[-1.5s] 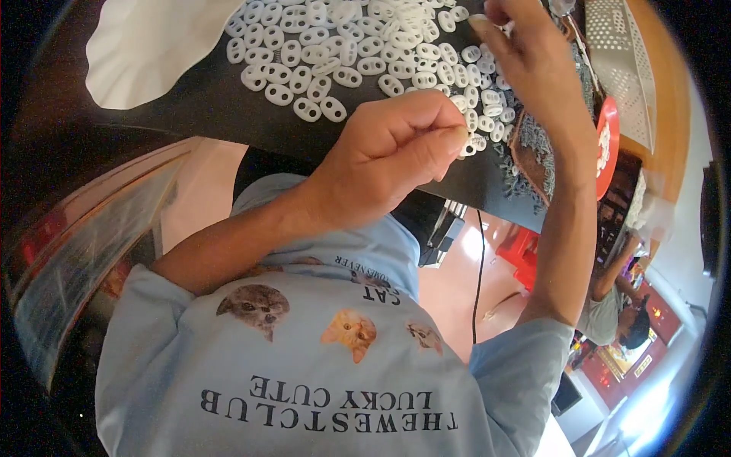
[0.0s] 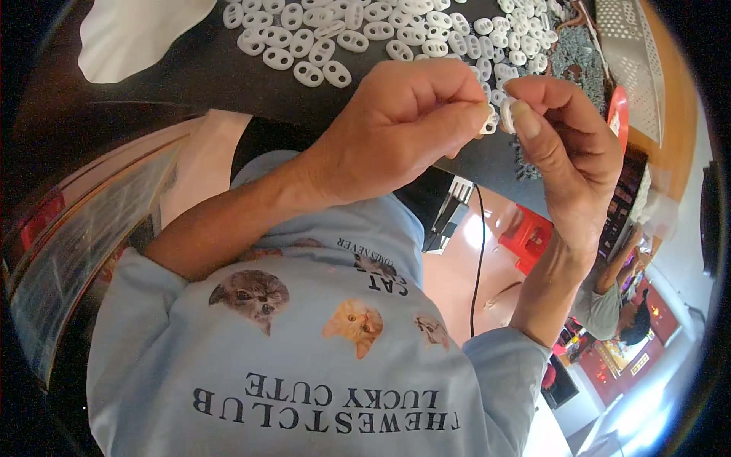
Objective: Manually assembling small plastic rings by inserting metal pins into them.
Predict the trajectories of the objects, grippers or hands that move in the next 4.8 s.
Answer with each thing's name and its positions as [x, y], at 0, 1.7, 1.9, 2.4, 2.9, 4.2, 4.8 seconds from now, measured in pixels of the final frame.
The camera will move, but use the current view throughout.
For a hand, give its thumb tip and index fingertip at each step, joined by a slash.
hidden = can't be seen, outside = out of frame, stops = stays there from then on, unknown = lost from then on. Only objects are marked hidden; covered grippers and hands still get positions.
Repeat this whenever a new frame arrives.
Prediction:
white plastic two-hole insert: [490, 121] [491, 123] [495, 122] [487, 137] [490, 134] [487, 142] [496, 139]
white oval plastic ring shell: [508, 115] [504, 111] [506, 113] [499, 129] [498, 129] [496, 137] [502, 138]
left hand: [482, 113]/[476, 134] [486, 114]/[484, 135] [486, 113]/[484, 137] [487, 115]/[483, 134] [489, 115]/[479, 134] [489, 124]/[481, 140] [499, 127]/[485, 149]
right hand: [522, 118]/[518, 84] [513, 129]/[520, 82] [478, 138]/[510, 99] [474, 148]/[503, 111] [469, 146]/[503, 112] [473, 152]/[498, 122] [487, 158]/[487, 157]

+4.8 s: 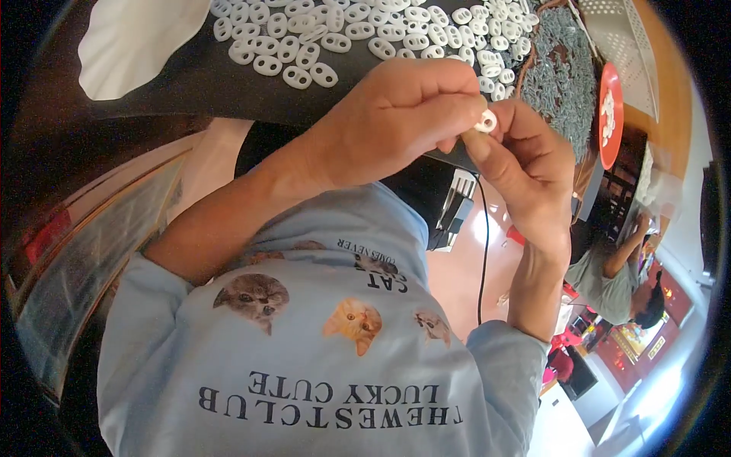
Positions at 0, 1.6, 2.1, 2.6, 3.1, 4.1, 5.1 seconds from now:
white plastic two-hole insert: [482, 122] [467, 130] [466, 131] [467, 136] [462, 141] [464, 147] [466, 153]
white oval plastic ring shell: [488, 120] [481, 120] [478, 121] [479, 126] [471, 135] [468, 145] [473, 147]
left hand: [483, 109]/[472, 133] [471, 108]/[462, 137] [464, 109]/[457, 131] [469, 114]/[453, 141] [469, 119]/[451, 145] [460, 127]/[466, 134] [465, 134]/[447, 153]
right hand: [475, 141]/[476, 141] [480, 152]/[473, 147] [481, 152]/[467, 147] [482, 150]/[466, 149] [434, 154]/[477, 121] [428, 152]/[463, 135] [449, 183]/[477, 138]

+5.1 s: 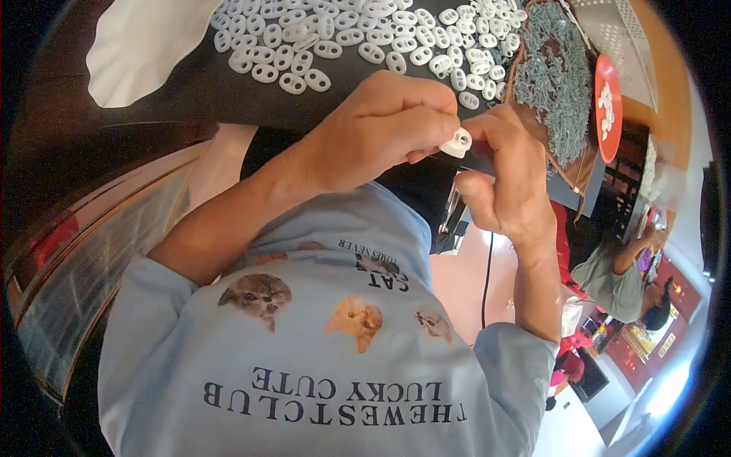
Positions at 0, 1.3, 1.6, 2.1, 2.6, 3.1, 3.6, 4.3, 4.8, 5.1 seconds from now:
white plastic two-hole insert: [453, 146] [545, 125] [625, 118] hidden hidden hidden hidden hidden hidden hidden
white oval plastic ring shell: [460, 139] [549, 120] [627, 116] hidden hidden hidden hidden hidden hidden hidden
white plastic two-hole insert: hidden hidden hidden hidden hidden hidden hidden outside [455, 76] [455, 90]
left hand: [451, 127]/[436, 147] [448, 144]/[436, 153] [445, 139]/[429, 150] [441, 138]/[425, 148] [450, 143]/[435, 151] [450, 148]/[442, 151] [459, 151]/[448, 151] [457, 144]/[438, 148] [459, 93]/[461, 101] [449, 91]/[457, 108]
right hand: [440, 177]/[466, 132] [564, 125]/[550, 132] [631, 121]/[622, 126] [602, 111]/[597, 109] [511, 60]/[511, 36] outside outside outside [479, 117]/[474, 78] [458, 142]/[475, 116]

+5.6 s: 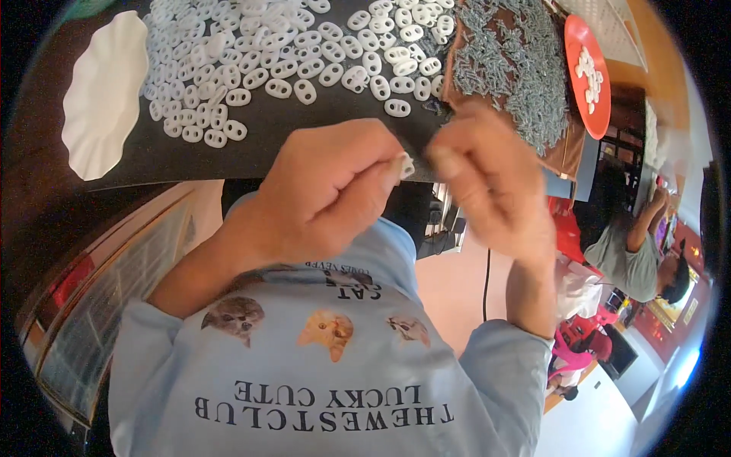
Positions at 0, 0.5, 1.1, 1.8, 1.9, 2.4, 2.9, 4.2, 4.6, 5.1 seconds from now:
white plastic two-hole insert: [405, 166] [402, 162] [403, 163] [402, 166] [401, 165] [400, 144] [385, 119] [395, 134] [390, 135] [378, 139]
small metal spring pin: hidden hidden hidden hidden hidden [479, 102] [403, 114] [403, 121] [403, 126] [396, 131]
left hand: [389, 172]/[389, 176] [389, 163]/[384, 174] [387, 167]/[383, 175] [384, 162]/[381, 179] [385, 163]/[382, 180] [387, 149]/[384, 166] [371, 119]/[381, 146] [381, 136]/[393, 151] [377, 134]/[388, 157] [361, 132]/[376, 156]
right hand: [446, 151]/[448, 149] [501, 115]/[498, 102] [514, 110]/[511, 95] [485, 111]/[483, 99] [479, 112]/[482, 104] [497, 114]/[501, 107] [425, 120]/[422, 107] [409, 120]/[415, 122] [408, 116]/[418, 121] [401, 117]/[413, 127]

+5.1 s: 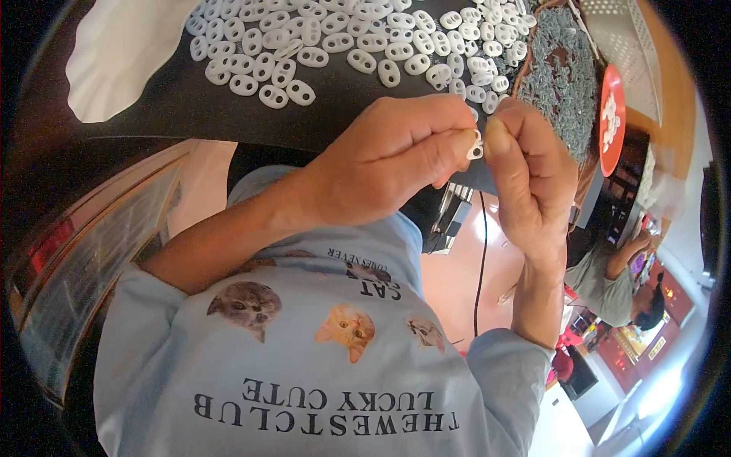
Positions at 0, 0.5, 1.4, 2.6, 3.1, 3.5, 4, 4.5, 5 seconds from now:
left hand: [468, 136]/[463, 160] [471, 149]/[464, 173] [469, 143]/[461, 170] [463, 144]/[461, 167] [467, 138]/[463, 164] [468, 139]/[460, 166] [468, 140]/[463, 163] [465, 140]/[453, 164] [458, 146]/[449, 170]
right hand: [493, 130]/[497, 140] [494, 137]/[490, 149] [494, 138]/[492, 145] [486, 137]/[488, 146] [499, 140]/[482, 141] [515, 66]/[506, 65] outside outside outside

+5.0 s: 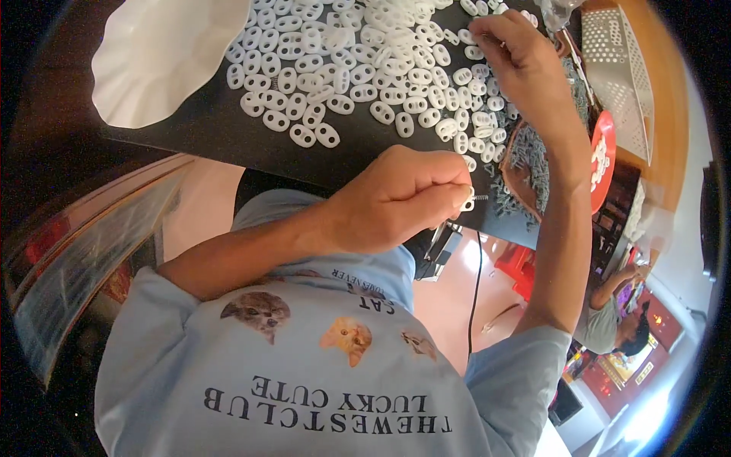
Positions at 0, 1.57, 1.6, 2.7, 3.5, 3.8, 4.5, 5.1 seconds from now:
white plastic two-hole insert: [468, 200] [455, 163] [455, 164] [467, 188] [469, 190] [470, 190] [471, 188] [469, 196]
white oval plastic ring shell: [480, 34] hidden hidden [491, 176] [488, 180] [488, 179] [481, 181] [479, 193]
left hand: [459, 195]/[449, 214] [446, 149]/[443, 177] [445, 146]/[442, 176] [460, 181]/[457, 202] [462, 186]/[457, 206] unknown
right hand: [477, 37]/[475, 26] [457, 170]/[453, 167] [457, 168]/[452, 164] [506, 167]/[491, 182] [501, 176]/[489, 189] [499, 174]/[490, 191] [493, 178]/[485, 192] [460, 201]/[484, 182]

